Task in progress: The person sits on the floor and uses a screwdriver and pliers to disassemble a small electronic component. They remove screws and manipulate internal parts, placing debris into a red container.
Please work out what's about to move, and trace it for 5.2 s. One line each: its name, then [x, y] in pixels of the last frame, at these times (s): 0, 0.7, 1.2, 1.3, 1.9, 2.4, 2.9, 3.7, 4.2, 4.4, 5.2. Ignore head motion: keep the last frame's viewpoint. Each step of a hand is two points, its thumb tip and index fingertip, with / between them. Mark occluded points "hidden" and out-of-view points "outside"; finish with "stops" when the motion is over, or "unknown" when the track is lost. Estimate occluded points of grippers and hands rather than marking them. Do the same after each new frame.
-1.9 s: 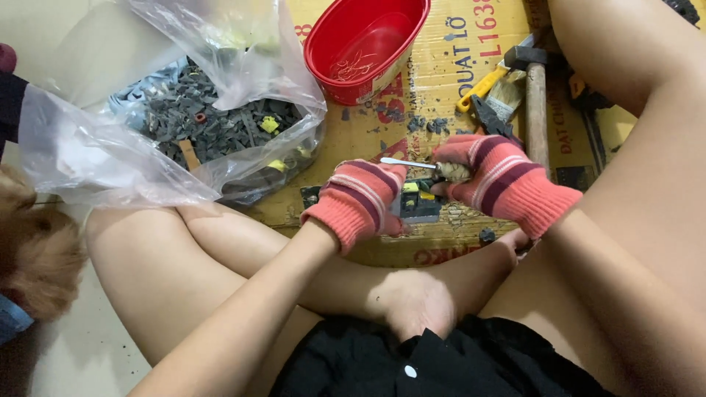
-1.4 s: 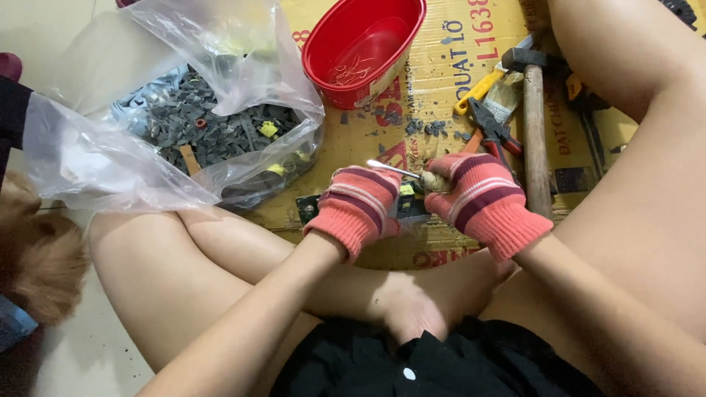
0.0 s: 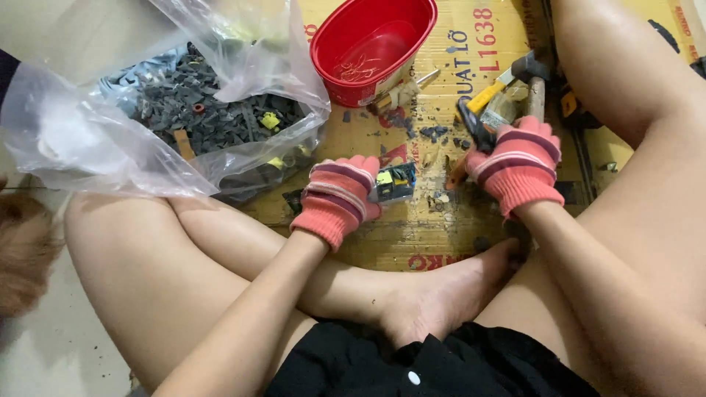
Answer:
red and black pliers: [482, 137] [494, 177] [441, 227] [432, 230] [428, 237] [434, 235] [447, 239] [441, 191] [402, 224] [400, 224] [428, 228]
circuit board with yellow transformer: [381, 184] [382, 180] [370, 182] [366, 183] [365, 181] [365, 185] [370, 191] [359, 166] [364, 167] [371, 169] [384, 185]
small yellow rectangular capacitor: [400, 181] [401, 177] [389, 180] [385, 180] hidden hidden hidden [376, 159] hidden hidden hidden
left hand: [380, 207]/[366, 174] [384, 203]/[368, 173] [373, 207]/[361, 167] [366, 205]/[355, 167] [363, 202]/[357, 163] [364, 204]/[355, 167] [365, 204]/[364, 169] [368, 187]/[347, 168] [370, 190]/[356, 157] [374, 188]/[364, 158] [381, 202]/[374, 172]
right hand: [481, 154]/[500, 147] [496, 166]/[489, 171] [455, 253]/[425, 254] [453, 237]/[428, 269] [462, 255]/[419, 269] [466, 253]/[432, 268] [466, 247]/[437, 262] [437, 210]/[431, 194] [421, 243]/[375, 241] [427, 244]/[390, 243] [438, 215]/[423, 235]

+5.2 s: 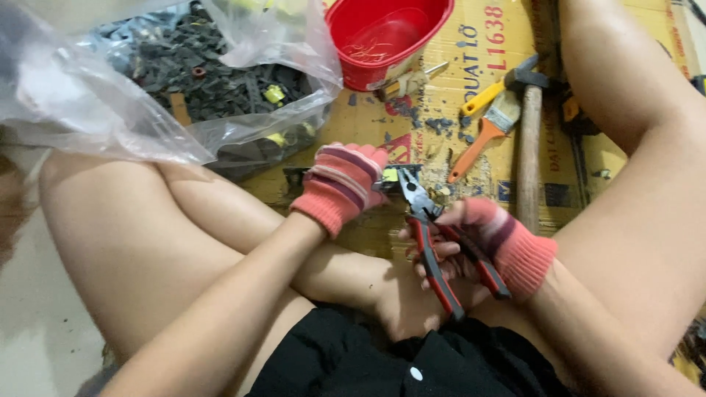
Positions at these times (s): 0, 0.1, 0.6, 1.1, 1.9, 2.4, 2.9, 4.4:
red and black pliers: [434, 224] [434, 224] [432, 223] [451, 186] [468, 151] [456, 193] [447, 194] [450, 217]
circuit board with yellow transformer: [386, 179] [387, 179] [391, 180] [390, 172] [392, 168] [402, 144] [382, 181] [392, 181]
left hand: [381, 195]/[377, 165] [381, 195]/[378, 164] [385, 196]/[378, 165] [387, 194]/[378, 168] [404, 199]/[382, 158] [398, 173]/[383, 142] [384, 196]/[371, 171] [390, 199]/[379, 173]
right hand: [442, 213]/[425, 231] [446, 211]/[422, 226] [431, 234]/[416, 242] [467, 214]/[464, 193] [471, 164]/[478, 126] [475, 226]/[441, 204] [458, 227]/[454, 195] [472, 245]/[452, 239]

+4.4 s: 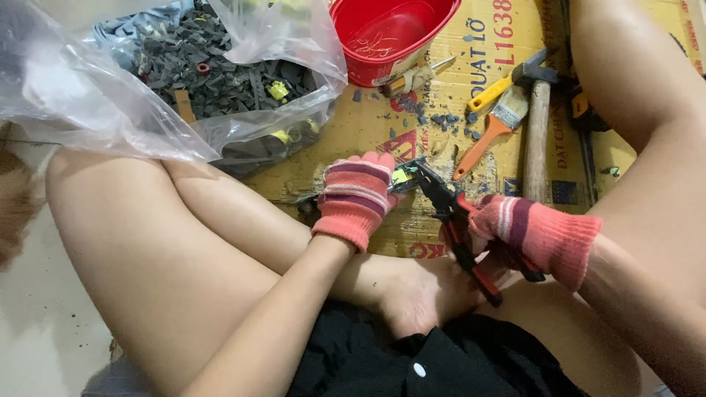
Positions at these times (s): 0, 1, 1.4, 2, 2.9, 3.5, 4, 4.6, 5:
red and black pliers: [457, 215] [449, 218] [462, 202] [455, 227] [466, 189] [460, 197] [480, 201] [458, 207] [477, 181]
left hand: [395, 197]/[383, 171] [391, 199]/[382, 175] [392, 202]/[384, 178] [393, 204]/[388, 180] [400, 193]/[391, 167] [405, 193]/[394, 163] [402, 195]/[392, 168] [411, 186]/[379, 163] [406, 193]/[383, 165]
right hand: [479, 244]/[459, 238] [488, 253]/[449, 251] [473, 239]/[477, 232] [483, 263]/[467, 263] [482, 223]/[480, 196] [473, 226]/[458, 213] [490, 232]/[471, 214] [457, 234]/[448, 209] [501, 229]/[483, 192]

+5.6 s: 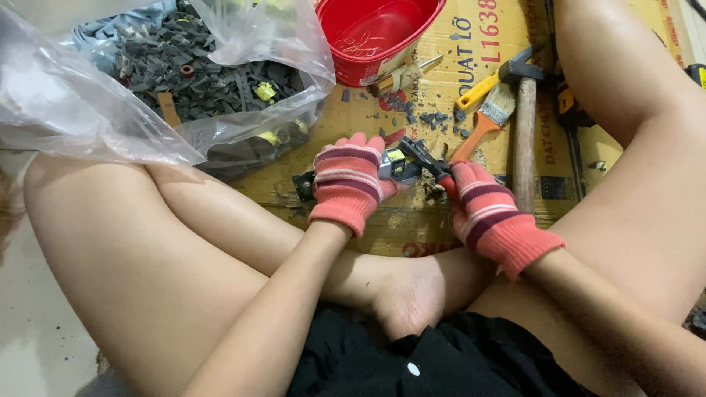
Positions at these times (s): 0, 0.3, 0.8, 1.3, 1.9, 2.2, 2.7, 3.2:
red and black pliers: [443, 176] [447, 174] [447, 174] [445, 170] [462, 184] [476, 163] [465, 187] [471, 181]
left hand: [396, 184]/[376, 158] [399, 184]/[377, 158] [399, 186]/[378, 155] [398, 185]/[379, 156] [398, 187]/[381, 151] [395, 182]/[370, 151] [404, 138]/[386, 143] [392, 145]/[382, 144]
right hand: [456, 209]/[450, 176] [459, 203]/[450, 178] [459, 205]/[454, 180] [459, 199]/[458, 171] [477, 221]/[451, 183] [503, 205]/[471, 168] [458, 223]/[441, 194] [471, 219]/[450, 185]

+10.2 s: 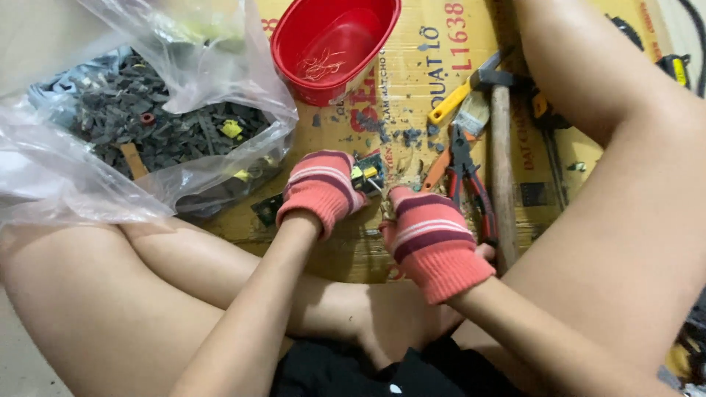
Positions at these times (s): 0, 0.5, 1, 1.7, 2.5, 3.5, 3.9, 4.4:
stubby screwdriver with wrapped handle: [392, 196] [389, 196] [401, 168] [427, 130] [421, 129] [421, 129] [421, 129] hidden
red and black pliers: [467, 173] [467, 173] [467, 173] [467, 173] [436, 208] [413, 211] [441, 178] [267, 130]
small yellow rectangular capacitor: hidden hidden hidden hidden hidden [371, 172] [389, 147] [152, 146]
right hand: [391, 226]/[398, 213] [390, 215]/[390, 195] [377, 187]/[398, 174] [421, 144]/[446, 129] [449, 208]/[467, 212] [413, 233]/[404, 230] [444, 218]/[458, 208] [301, 151]/[337, 162]

